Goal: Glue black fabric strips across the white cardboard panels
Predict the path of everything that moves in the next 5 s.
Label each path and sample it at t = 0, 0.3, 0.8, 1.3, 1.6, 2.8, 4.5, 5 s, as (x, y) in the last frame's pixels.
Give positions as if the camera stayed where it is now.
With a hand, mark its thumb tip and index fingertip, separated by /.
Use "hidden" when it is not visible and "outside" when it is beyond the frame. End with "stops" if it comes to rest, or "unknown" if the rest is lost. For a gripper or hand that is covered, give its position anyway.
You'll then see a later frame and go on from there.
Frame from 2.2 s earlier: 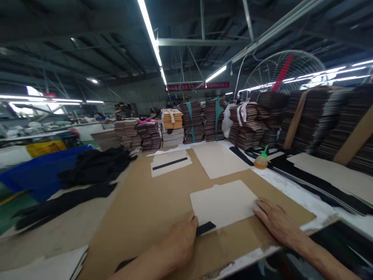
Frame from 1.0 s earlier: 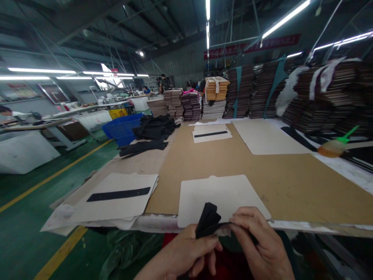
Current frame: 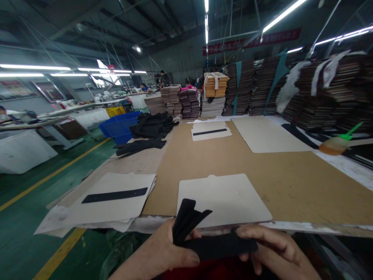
black fabric strip: (217, 247) (213, 245) (211, 197) (213, 195) (213, 195) (214, 196) (217, 195) (218, 195)
bundle of black fabric strips: (184, 223) (184, 222) (172, 195) (174, 193) (174, 194) (176, 194) (181, 196) (182, 196)
left hand: (198, 265)/(199, 241) (195, 254)/(197, 243) (185, 205)/(183, 207) (186, 198)/(183, 200) (186, 197)/(183, 197) (187, 197)/(183, 197) (186, 199)/(187, 196) (185, 201)/(187, 197)
right hand: (252, 240)/(238, 235) (247, 249)/(243, 248) (246, 187)/(248, 189) stops

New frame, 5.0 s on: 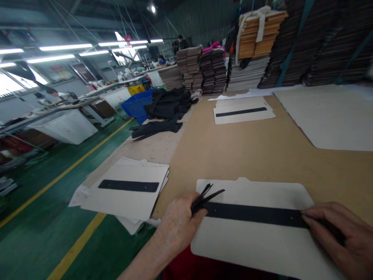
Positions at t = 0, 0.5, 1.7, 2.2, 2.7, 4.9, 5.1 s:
white cardboard panel: (256, 222) (256, 222) hidden (268, 125) (236, 118) (242, 117) (242, 117)
white cardboard panel: (340, 124) (340, 124) (340, 124) (340, 124) (340, 124) (344, 123) (347, 125)
black fabric strip: (254, 214) (253, 215) hidden (272, 126) (237, 114) (241, 114) (241, 114)
bundle of black fabric strips: (199, 202) (199, 200) hidden (222, 127) (206, 127) (270, 147) (268, 147)

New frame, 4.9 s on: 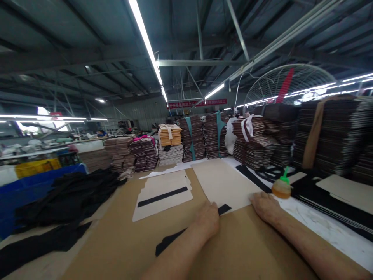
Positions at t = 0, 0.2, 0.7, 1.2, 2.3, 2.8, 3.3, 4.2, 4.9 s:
white cardboard panel: (228, 191) (230, 191) (235, 200) outside outside stops
bundle of black fabric strips: (195, 228) (193, 229) (193, 231) outside hidden hidden outside outside outside
left hand: (219, 219)/(217, 207) (217, 220)/(216, 208) (209, 231)/(215, 215) outside unknown
right hand: (252, 198)/(255, 198) (253, 194)/(256, 195) (262, 205)/(265, 204) outside unknown

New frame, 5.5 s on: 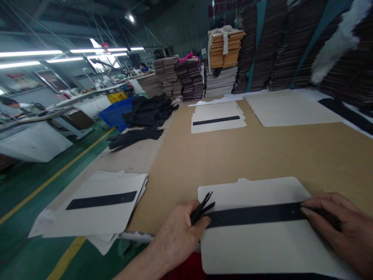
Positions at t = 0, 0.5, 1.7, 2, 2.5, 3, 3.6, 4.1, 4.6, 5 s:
white cardboard panel: (256, 222) (256, 222) (256, 222) (257, 224) (252, 215) (261, 176) (212, 128) (215, 127) stops
black fabric strip: (255, 214) (256, 214) (256, 214) (253, 214) (248, 216) (257, 177) (212, 124) stops
bundle of black fabric strips: (200, 211) (201, 209) (211, 214) (214, 239) (211, 205) (208, 169) (179, 134) (192, 131) (270, 122) (270, 126)
left hand: (208, 219)/(205, 224) (208, 218)/(205, 221) (204, 223)/(213, 217) (195, 237)/(221, 213) (202, 228)/(219, 212) (192, 176)/(203, 178) (196, 133)/(195, 130) (193, 136)/(197, 132) (270, 131)/(265, 127) (269, 135)/(264, 130)
right hand: (306, 213)/(303, 207) (307, 213)/(303, 209) (305, 209)/(297, 204) (333, 236)/(285, 204) (314, 239)/(280, 217) unknown

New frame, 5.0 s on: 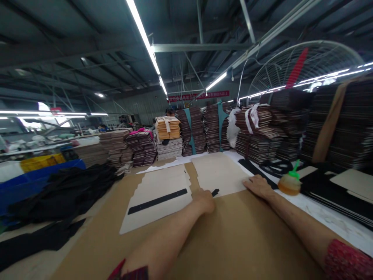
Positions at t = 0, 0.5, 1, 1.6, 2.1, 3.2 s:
white cardboard panel: (223, 180) outside outside outside stops
bundle of black fabric strips: (212, 194) outside hidden hidden hidden outside
right hand: (244, 179)/(248, 183) outside unknown

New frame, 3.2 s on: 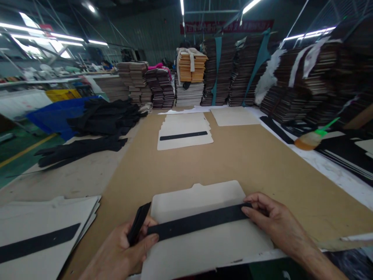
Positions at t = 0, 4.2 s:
black fabric strip: (199, 222) (209, 217)
bundle of black fabric strips: (139, 223) (164, 238)
left hand: (161, 233)/(157, 236) (150, 249)/(175, 221)
right hand: (243, 208)/(244, 206) (244, 212)/(235, 205)

